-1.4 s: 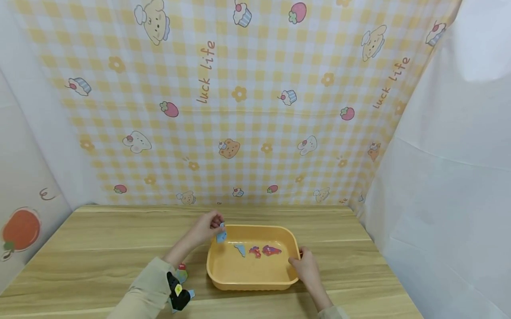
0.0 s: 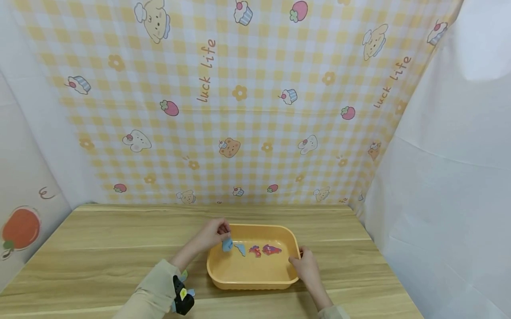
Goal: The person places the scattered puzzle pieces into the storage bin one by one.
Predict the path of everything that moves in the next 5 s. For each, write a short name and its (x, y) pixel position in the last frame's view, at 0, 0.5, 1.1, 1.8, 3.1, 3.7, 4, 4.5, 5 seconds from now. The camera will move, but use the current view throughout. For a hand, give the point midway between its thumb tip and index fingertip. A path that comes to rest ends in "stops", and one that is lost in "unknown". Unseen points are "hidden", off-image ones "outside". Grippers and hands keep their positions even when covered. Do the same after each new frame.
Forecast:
small light blue puzzle piece: (228, 244) (229, 248) (228, 254) stops
left hand: (226, 236) (227, 237) (229, 244) (230, 246) (228, 251) (227, 251) stops

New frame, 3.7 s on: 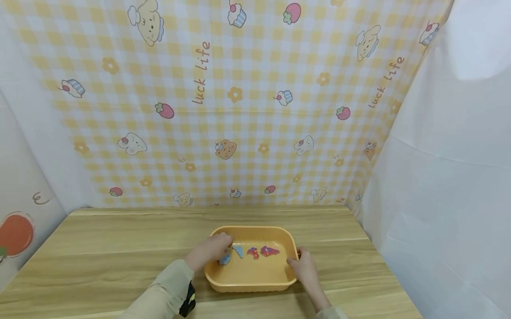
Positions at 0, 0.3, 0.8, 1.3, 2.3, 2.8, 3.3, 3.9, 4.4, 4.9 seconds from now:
left hand: (225, 253) (223, 255) (223, 256) (223, 256) (226, 253) (226, 251) (224, 249) (221, 244) (215, 239) (202, 239)

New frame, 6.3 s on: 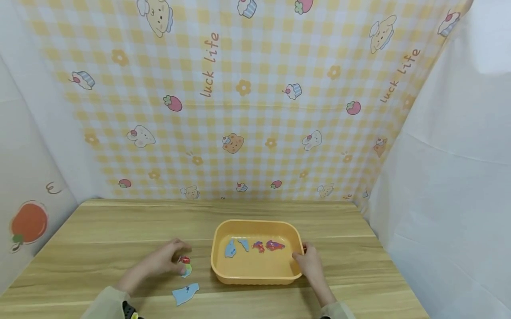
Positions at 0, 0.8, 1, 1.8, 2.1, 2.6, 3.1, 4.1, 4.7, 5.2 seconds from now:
red and green puzzle piece: (186, 267) (184, 267) (184, 267) (180, 263) (179, 259) (182, 250) (189, 245) (211, 229) (232, 228) (243, 232)
left hand: (185, 263) (184, 271) (183, 271) (178, 265) (177, 260) (180, 252) (187, 245) (208, 230) (229, 229) (240, 232)

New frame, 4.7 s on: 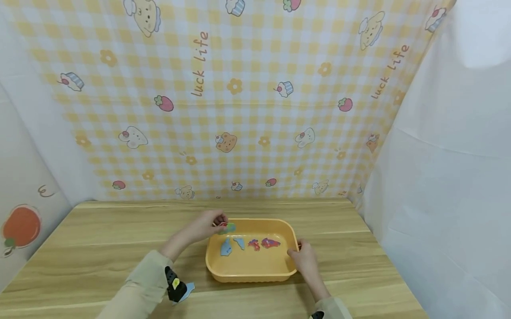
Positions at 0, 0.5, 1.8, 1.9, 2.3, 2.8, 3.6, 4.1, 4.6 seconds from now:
red and green puzzle piece: (226, 227) (237, 230) (267, 243) (269, 244) (270, 248) (271, 253) (274, 255) stops
left hand: (223, 228) (234, 231) (263, 246) (264, 247) (266, 248) (266, 252) (266, 252) (267, 250) (250, 241)

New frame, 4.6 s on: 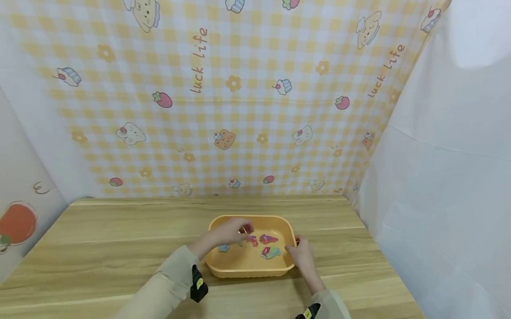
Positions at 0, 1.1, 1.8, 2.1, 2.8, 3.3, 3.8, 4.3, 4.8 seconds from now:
large light blue puzzle piece: hidden (180, 291) (180, 291) (180, 291) (181, 290) (182, 288) (183, 286) (180, 276) (183, 261)
left hand: (248, 238) (189, 251) (174, 288) (171, 292) (174, 295) (174, 296) (176, 297) (175, 284) (180, 269)

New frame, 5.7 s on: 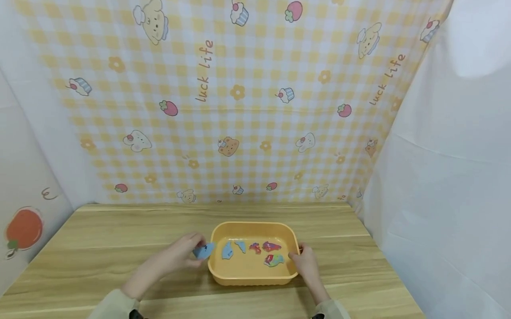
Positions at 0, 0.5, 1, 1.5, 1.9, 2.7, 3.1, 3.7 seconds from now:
large light blue puzzle piece: (204, 251) (218, 247) (228, 245) (240, 244) (248, 250) (253, 260) stops
left hand: (199, 257) (212, 253) (223, 251) (237, 249) (244, 255) (245, 264) (245, 261) (229, 241)

